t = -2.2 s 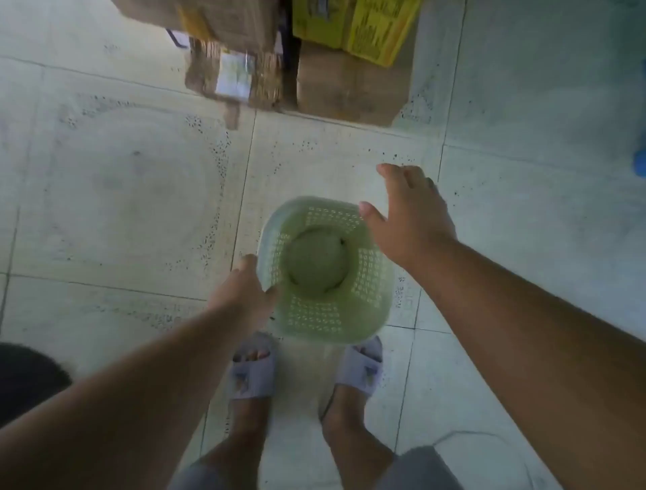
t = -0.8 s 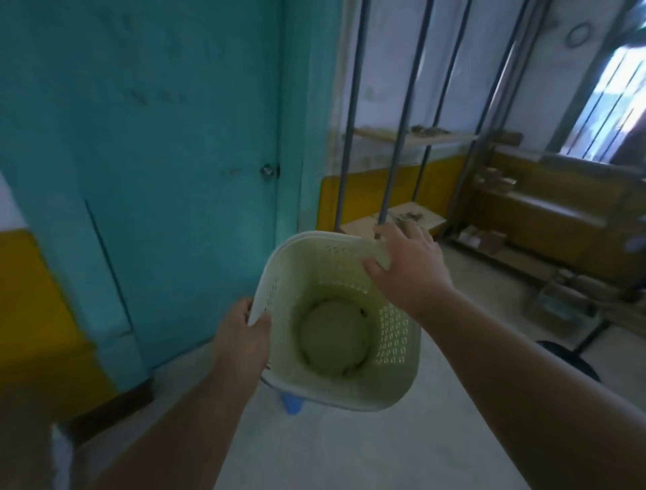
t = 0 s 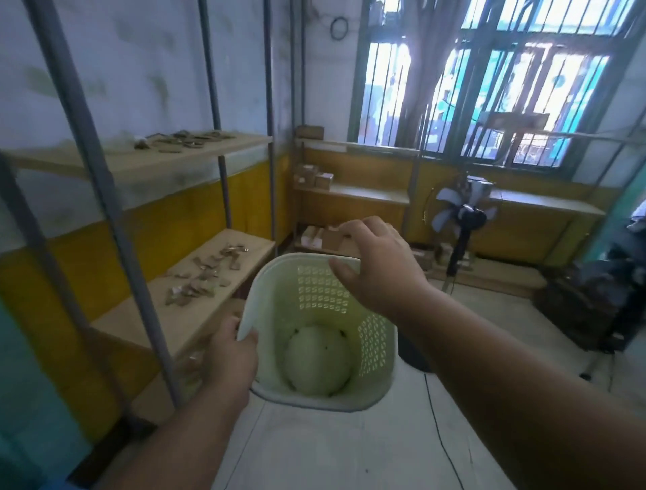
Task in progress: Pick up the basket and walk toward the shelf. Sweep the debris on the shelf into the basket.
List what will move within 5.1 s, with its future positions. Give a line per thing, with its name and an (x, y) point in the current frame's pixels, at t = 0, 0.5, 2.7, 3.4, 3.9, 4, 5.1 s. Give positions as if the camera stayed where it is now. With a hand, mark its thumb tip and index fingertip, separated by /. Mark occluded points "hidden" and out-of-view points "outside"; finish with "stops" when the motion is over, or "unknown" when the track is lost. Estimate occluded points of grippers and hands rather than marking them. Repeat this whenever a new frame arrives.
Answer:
pale green plastic basket: (319, 331) (280, 227) (244, 178) (237, 182) (246, 183) (247, 184) (226, 188)
small bunch of cardboard scraps: hidden (254, 118) (210, 129) (209, 142) (233, 147) (239, 151) hidden
left hand: (251, 325)/(257, 330) (238, 224)/(237, 222) (223, 173)/(214, 178) (216, 179)/(211, 178) (223, 179)/(217, 181) (224, 179)/(218, 182) (204, 187)/(199, 189)
right hand: (330, 257)/(339, 226) (289, 170)/(290, 154) (231, 133)/(215, 122) (226, 136)/(202, 133) (252, 148)/(229, 137) (257, 151)/(234, 137) (192, 141)/(179, 139)

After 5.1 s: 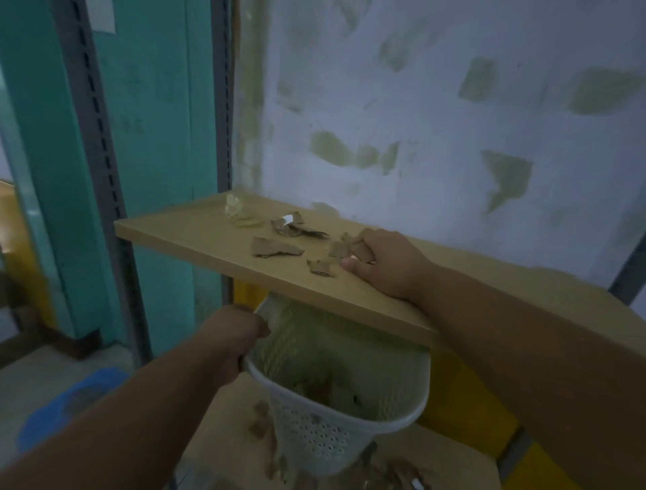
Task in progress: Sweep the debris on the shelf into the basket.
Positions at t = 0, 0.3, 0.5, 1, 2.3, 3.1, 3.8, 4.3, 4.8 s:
pale green plastic basket: (338, 379) (331, 381) (328, 386) (280, 420) (264, 355) (220, 365) (216, 344) (214, 331) (214, 330)
handful of torn cardboard scraps: (351, 249) (352, 249) (344, 262) (259, 397) hidden hidden hidden hidden hidden
cardboard scraps with white label: (290, 230) (290, 230) (290, 230) (290, 230) (285, 227) (216, 324) hidden hidden hidden
crumpled clear tape: (239, 210) (239, 210) (239, 210) (239, 210) (239, 210) (239, 210) (233, 196) (218, 201) (221, 197)
left hand: (262, 332)/(264, 328) (260, 329)/(263, 325) (262, 323)/(266, 320) (230, 342)/(233, 342) (188, 315)/(193, 314) (161, 306)/(170, 307) unknown
right hand: (341, 259)/(353, 247) (345, 258)/(358, 249) (339, 271)/(351, 262) (246, 396)/(281, 329) (240, 245)/(263, 201) (171, 295)/(168, 256) (202, 206)/(241, 202) (201, 218)/(230, 176) (194, 210)/(224, 200)

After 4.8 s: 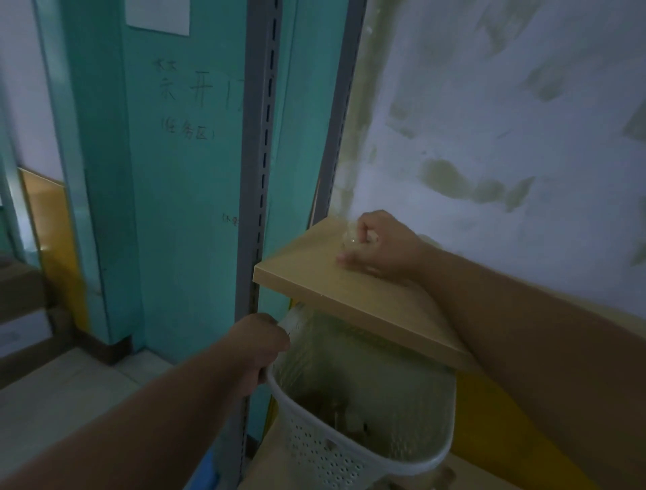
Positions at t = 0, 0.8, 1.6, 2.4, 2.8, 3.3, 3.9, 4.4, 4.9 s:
pale green plastic basket: (360, 399) (362, 414) outside outside outside outside outside outside outside
crumpled clear tape: (356, 237) (379, 283) hidden hidden hidden hidden hidden hidden hidden
cardboard scraps with printed label: hidden hidden hidden (351, 466) (351, 466) (351, 466) (351, 466) outside hidden
left hand: (282, 349)/(284, 345) (289, 353)/(284, 338) outside outside outside outside outside outside outside
right hand: (335, 255)/(359, 242) (361, 302)/(358, 288) outside/(343, 455) outside outside/(364, 489) outside outside outside outside

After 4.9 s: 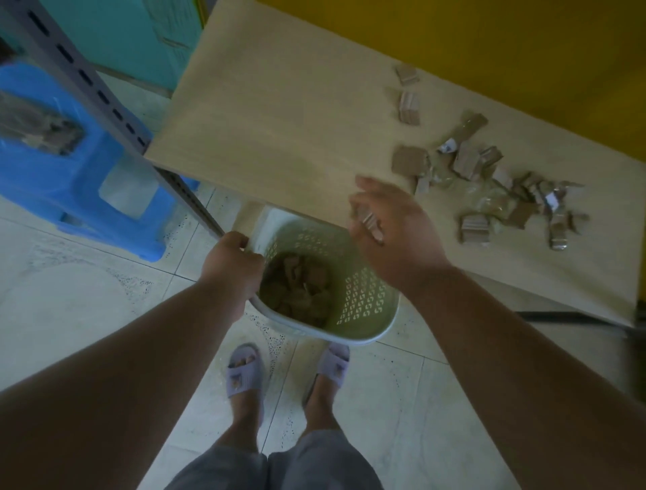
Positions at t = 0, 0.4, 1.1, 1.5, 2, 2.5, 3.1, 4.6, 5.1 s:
pale green plastic basket: (323, 278) (359, 281) (376, 291) (394, 295) (372, 291) (371, 276) (372, 279) (381, 299) (440, 308)
flat brown cardboard scraps: (411, 164) (375, 217) hidden hidden hidden hidden hidden hidden hidden
clear tape and cardboard scraps: (495, 207) (495, 207) (481, 235) (427, 224) (370, 274) (352, 263) hidden hidden hidden
cluster of cardboard pieces: (465, 155) (465, 155) (465, 155) (465, 155) (465, 155) (422, 117) (417, 131) (370, 293) hidden
left hand: (252, 255)/(255, 240) (290, 260)/(294, 251) (318, 265)/(318, 254) (333, 267)/(335, 256) (313, 260)/(319, 250) (306, 244)/(309, 237) (307, 249)/(312, 243) (320, 275)/(323, 265) (379, 281)/(380, 272)
right hand: (353, 217)/(352, 195) (388, 177)/(386, 152) (424, 213)/(399, 203) (434, 226)/(452, 190) (395, 254)/(384, 228) (400, 136)/(415, 94) (397, 151)/(396, 107) (378, 278)/(363, 245) (521, 216)/(549, 172)

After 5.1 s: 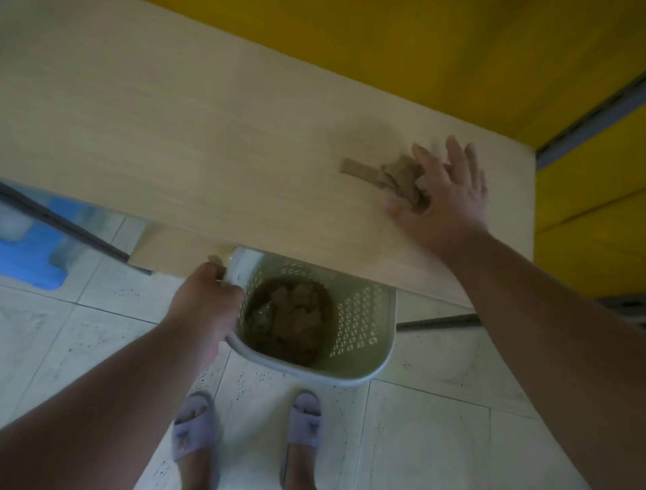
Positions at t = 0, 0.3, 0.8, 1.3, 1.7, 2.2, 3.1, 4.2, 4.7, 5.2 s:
pale green plastic basket: (311, 316) (328, 314) (314, 333) (301, 322) (252, 330) (135, 343) (184, 328) (189, 324) (192, 325) (198, 327)
pile of cardboard scraps with white label: (406, 180) (378, 208) (304, 284) (278, 322) hidden hidden hidden hidden hidden hidden
cardboard strip: (360, 170) (349, 181) (302, 216) (285, 248) hidden hidden hidden hidden hidden hidden
small handful of cardboard scraps: hidden hidden hidden hidden hidden (187, 266) (187, 266) (212, 256) (171, 306) hidden
left hand: (230, 287)/(236, 277) (250, 285)/(252, 273) (244, 290)/(252, 281) (224, 296)/(229, 284) (164, 326)/(176, 313) (71, 344)/(80, 333) (164, 284)/(157, 277) (155, 290)/(155, 282) (163, 289)/(161, 284) (168, 291)/(167, 285)
right hand: (386, 201)/(415, 152) (361, 226)/(373, 185) (306, 311)/(313, 243) (291, 281)/(299, 218) (229, 357)/(234, 292) (117, 324)/(133, 290) (201, 255)/(211, 237) (236, 250)/(236, 235) (192, 303)/(188, 279) (188, 294)/(187, 282)

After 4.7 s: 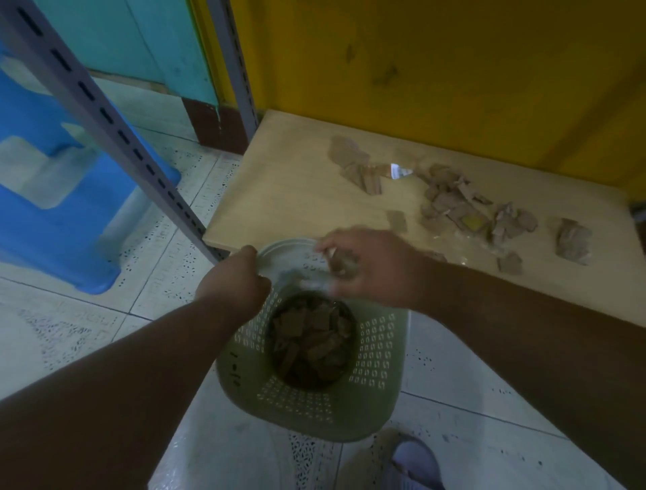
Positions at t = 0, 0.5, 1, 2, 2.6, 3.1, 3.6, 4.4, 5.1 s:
pale green plastic basket: (313, 341) (324, 345) (326, 344) (323, 338) (326, 345) stops
cardboard scraps with white sticker: (365, 167) (365, 167) (365, 167) (377, 201) (395, 189) (339, 323) stops
cardboard scraps with yellow tape: (452, 200) (452, 200) (452, 200) (452, 200) (452, 200) (452, 200) (452, 200) (448, 206) (418, 199)
left hand: (262, 275)/(258, 266) (271, 278)/(268, 268) (268, 277)/(268, 271) (270, 276)/(271, 271) (270, 278)/(270, 271) (272, 279)/(269, 270) (271, 276)/(270, 271) stops
right hand: (327, 291)/(315, 246) (326, 268)/(313, 251) (361, 210)/(371, 193) (366, 208)/(372, 198) (369, 194)/(385, 186) (348, 275)/(342, 256) (356, 231)/(364, 188) (400, 237)/(429, 182) (414, 214)/(415, 201)

